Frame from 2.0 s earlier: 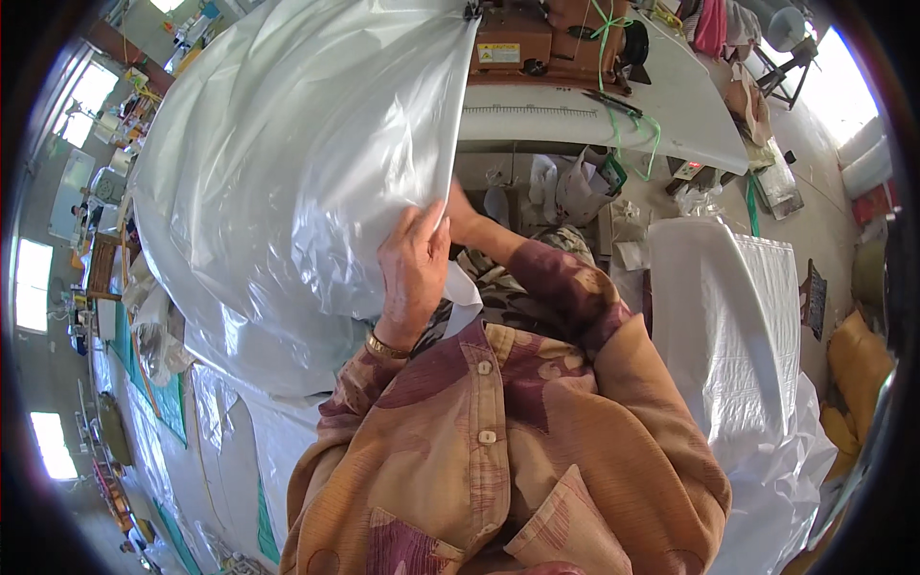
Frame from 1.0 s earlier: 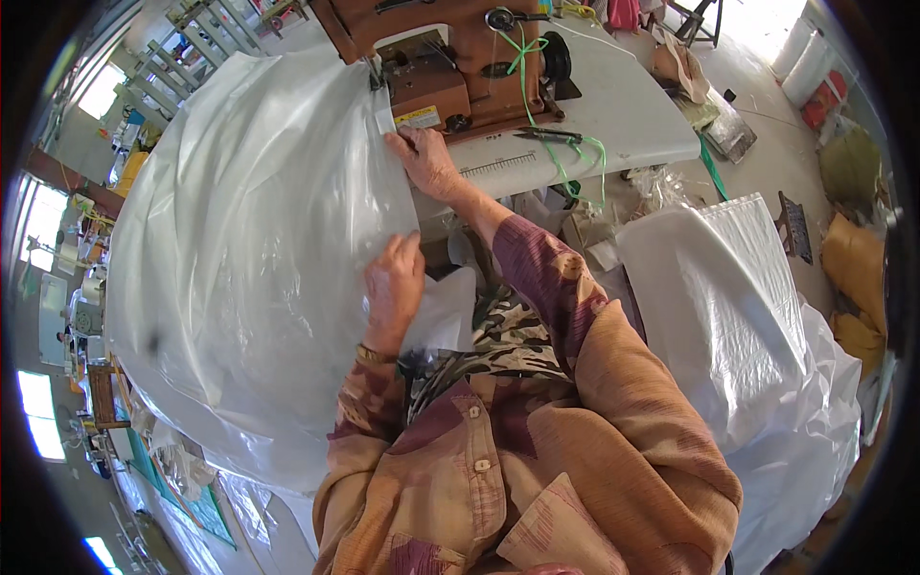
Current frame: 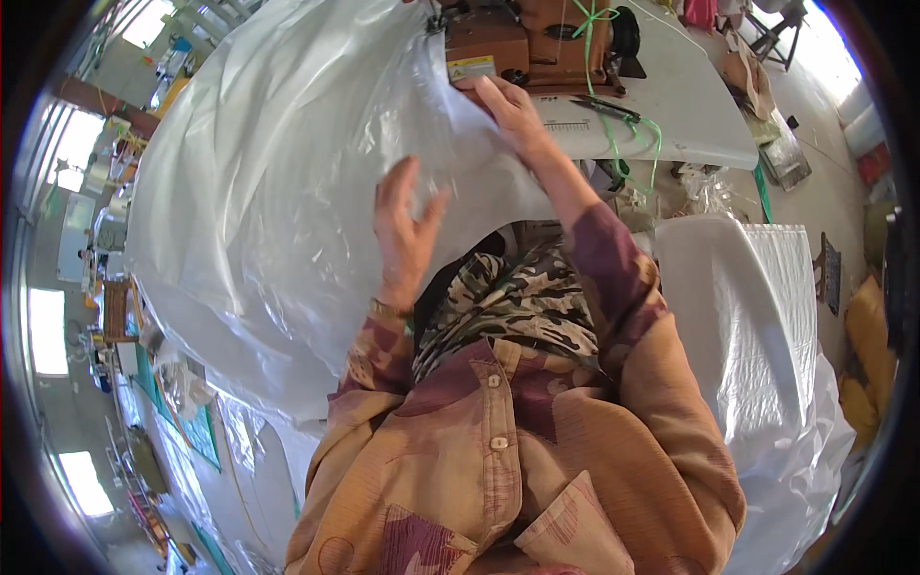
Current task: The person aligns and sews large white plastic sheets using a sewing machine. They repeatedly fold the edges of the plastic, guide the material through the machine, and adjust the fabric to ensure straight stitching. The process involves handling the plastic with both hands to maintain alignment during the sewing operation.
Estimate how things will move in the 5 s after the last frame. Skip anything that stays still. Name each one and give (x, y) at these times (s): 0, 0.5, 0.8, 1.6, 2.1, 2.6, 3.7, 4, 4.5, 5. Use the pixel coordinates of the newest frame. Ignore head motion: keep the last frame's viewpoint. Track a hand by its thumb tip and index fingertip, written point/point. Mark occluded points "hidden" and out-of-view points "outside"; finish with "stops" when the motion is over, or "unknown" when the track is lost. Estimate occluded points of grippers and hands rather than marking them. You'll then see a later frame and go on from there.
large white plastic sheet: (302, 194) (302, 224) (299, 233) (309, 234) (310, 233) (310, 245) (314, 249) (317, 240) (288, 227) (295, 243)
left hand: (438, 184)/(419, 161) (403, 267)/(400, 270) (372, 267)/(382, 277) (488, 245)/(490, 225) (478, 251)/(481, 239) (489, 270)/(499, 253) (497, 282)/(504, 265) (513, 297)/(494, 247) (356, 266)/(350, 247) (500, 346)/(496, 315)
right hand: (473, 81)/(460, 87) (489, 211)/(496, 176) (445, 220)/(425, 221) (525, 232)/(530, 239) (505, 240)/(496, 239) (517, 237)/(500, 255) (505, 238)/(484, 256) (521, 235)/(505, 253) (513, 228)/(488, 251) (479, 251)/(478, 269)

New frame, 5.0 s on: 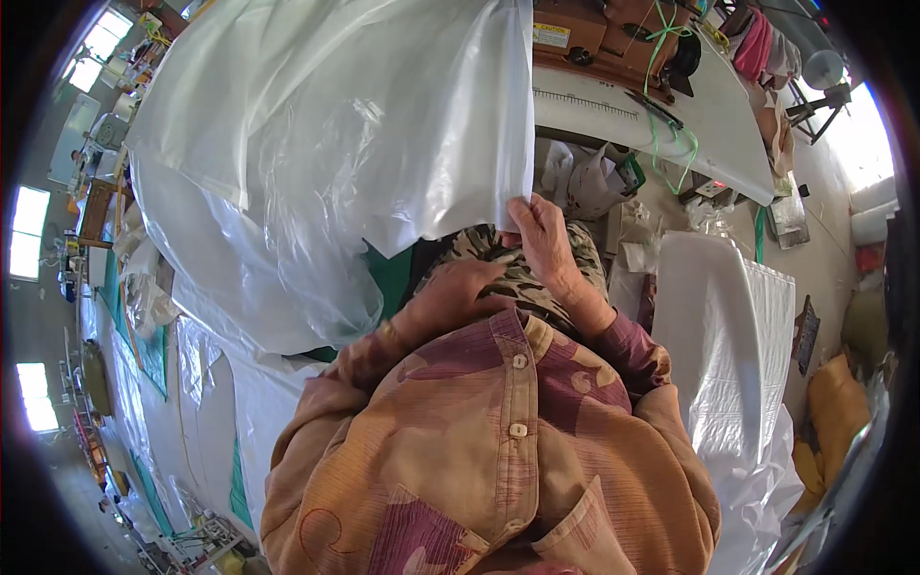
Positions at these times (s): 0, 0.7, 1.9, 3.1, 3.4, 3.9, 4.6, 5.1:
large white plastic sheet: (323, 144) (324, 149) (322, 157) (324, 152) (325, 124) (318, 101) (307, 88) (292, 83)
left hand: (504, 303)/(505, 271) (462, 200)/(522, 184) (513, 192)/(508, 180) (503, 225)/(517, 201) (501, 216)/(510, 204) (492, 200)/(506, 199) (504, 104)/(508, 109) (507, 21)/(510, 25)
right hand: (513, 197)/(503, 218) (532, 198)/(513, 214) (519, 238)/(530, 234) (515, 178)/(506, 187) (508, 157)/(494, 168) (520, 36)/(536, 40) (535, 42)/(526, 21) (529, 33)/(523, 11)

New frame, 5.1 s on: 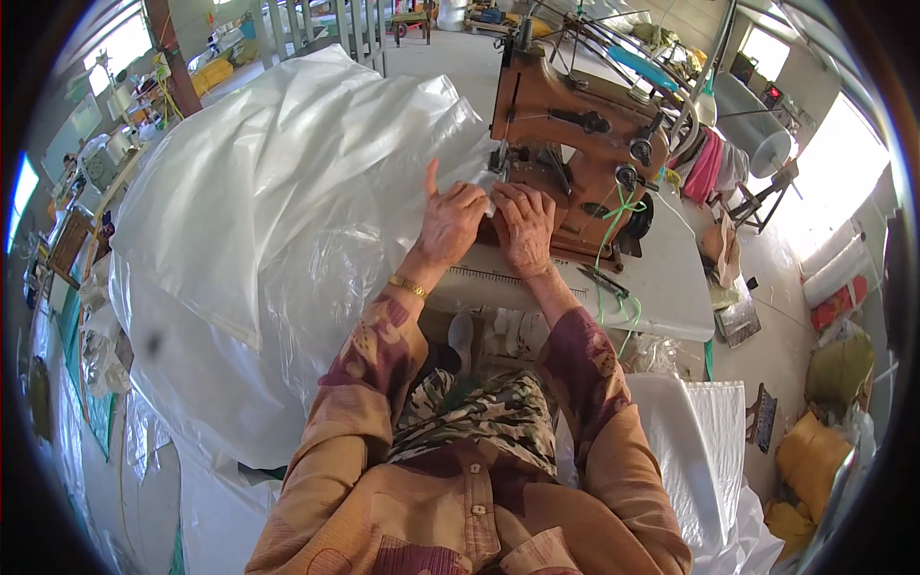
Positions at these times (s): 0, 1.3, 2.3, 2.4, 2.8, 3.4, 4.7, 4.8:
large white plastic sheet: (280, 237) (290, 220) (292, 218) (292, 220) (289, 220) (287, 216) (273, 217) (278, 216)
left hand: (480, 203)/(482, 207) (484, 179)/(480, 174) (482, 172)/(481, 169) (480, 171)/(478, 168) (482, 166)/(481, 164) (481, 165)/(481, 163) (327, 212)/(320, 213) (330, 211)/(323, 213)
right hand: (498, 213)/(495, 193) (498, 199)/(502, 187) (487, 206)/(509, 180) (485, 206)/(510, 179) (483, 206)/(510, 179) (483, 206)/(509, 177) (500, 20)/(513, 19) (509, 19)/(528, 22)

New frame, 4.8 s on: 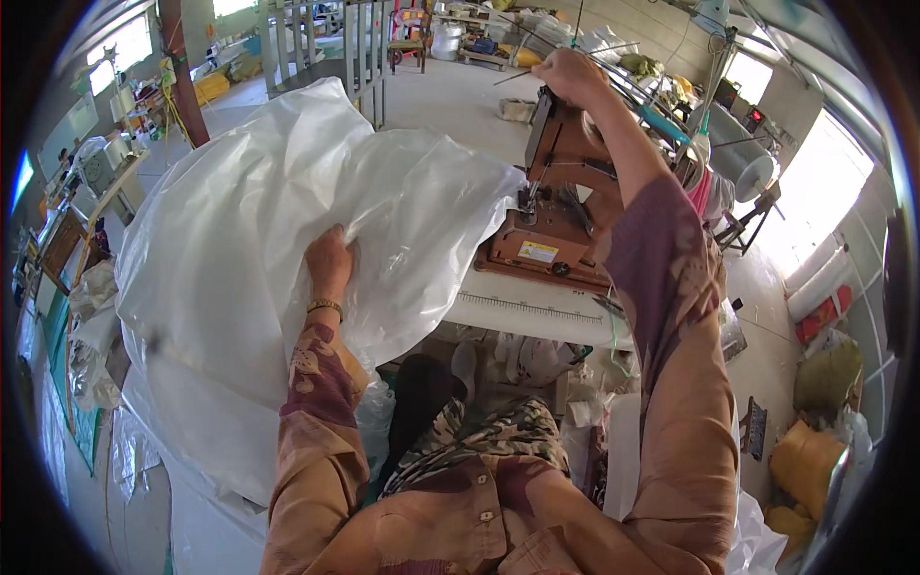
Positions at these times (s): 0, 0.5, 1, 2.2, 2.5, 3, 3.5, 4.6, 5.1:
large white plastic sheet: (295, 241) (288, 252) (299, 257) (309, 332) (313, 342) (317, 350) (310, 349) (326, 346) (317, 351)
left hand: (348, 239)/(340, 241) (336, 242)/(328, 241) (344, 239)/(333, 239) (288, 356)/(288, 358) (308, 374)/(306, 375) (312, 401)/(306, 401) (275, 367)/(261, 359) (496, 368)/(499, 367) (506, 365)/(497, 358)
right hand: (535, 64)/(549, 68) (547, 53)/(558, 61) (552, 64)/(565, 63) (461, 373)/(447, 369) (501, 376)/(499, 385) (534, 361)/(542, 352) (488, 371)/(482, 386) (496, 400)/(506, 405) (487, 402)/(492, 401)

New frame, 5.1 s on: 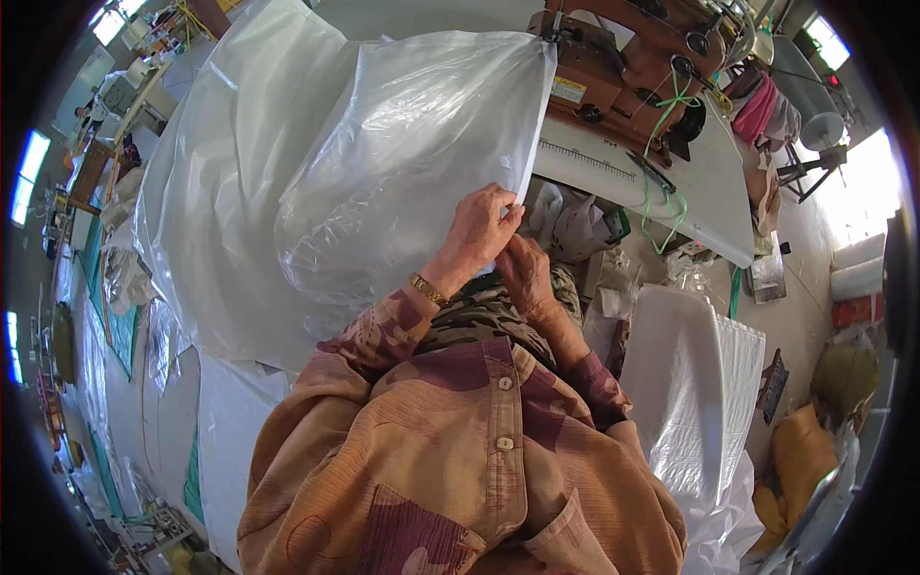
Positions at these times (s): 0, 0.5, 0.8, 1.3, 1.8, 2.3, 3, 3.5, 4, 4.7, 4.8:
large white plastic sheet: (316, 180) (315, 187) (317, 194) (317, 190) (323, 175) (337, 154) (334, 162) (328, 168) stops
left hand: (522, 209)/(513, 200) (521, 221)/(520, 199) (521, 239)/(521, 190) (519, 233)/(518, 189) (529, 224)/(540, 202) (527, 213)/(537, 200) (530, 212)/(538, 198) (523, 211)/(532, 197) (523, 210)/(530, 197) stops
right hand: (497, 249)/(503, 249) (492, 231)/(487, 219) (482, 249)/(488, 215) (508, 208)/(501, 198) (541, 84)/(543, 101) (543, 90)/(539, 106) (558, 36)/(597, 8) outside outside (541, 85)/(539, 100) (537, 82)/(537, 99)

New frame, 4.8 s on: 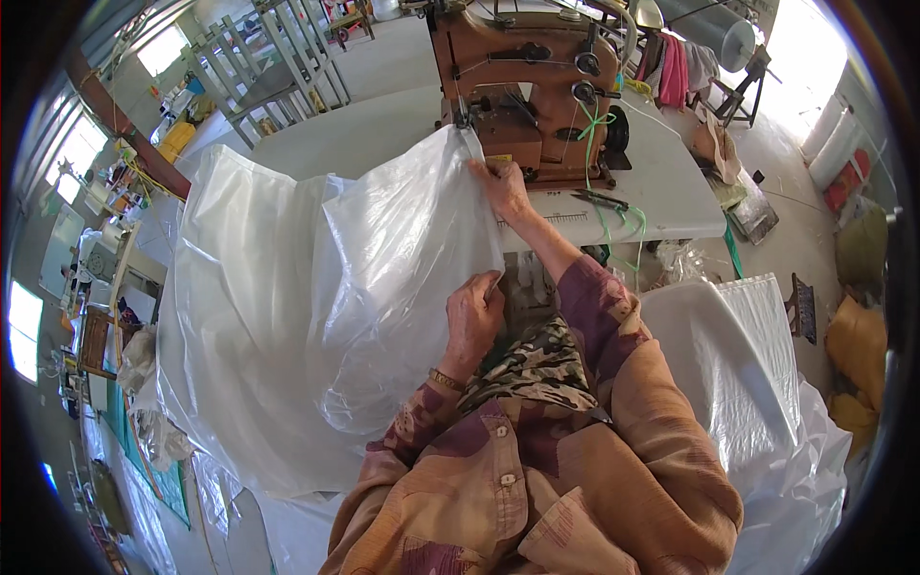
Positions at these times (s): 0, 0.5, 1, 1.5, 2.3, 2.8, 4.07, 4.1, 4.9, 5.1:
large white plastic sheet: (316, 309) (317, 302) (320, 292) (325, 292) (313, 308) (314, 302) (333, 282) (335, 293) (338, 279) (335, 283)
left hand: (495, 289)/(497, 274) (490, 273)/(490, 252) (478, 223)/(476, 206) (480, 218)/(468, 189) (373, 402)/(321, 394) (359, 384)/(322, 381) (270, 277)/(275, 246) (309, 287)/(320, 253) (314, 238)/(301, 220) (309, 243)/(299, 227)
right hand: (468, 165)/(475, 178) (468, 170)/(471, 191) (468, 176)/(471, 198) (485, 160)/(469, 177) (415, 323)/(429, 328) (410, 319)/(411, 313) (457, 337)/(435, 349) (451, 345)/(433, 355) (462, 392)/(456, 398) (471, 377)/(465, 384)

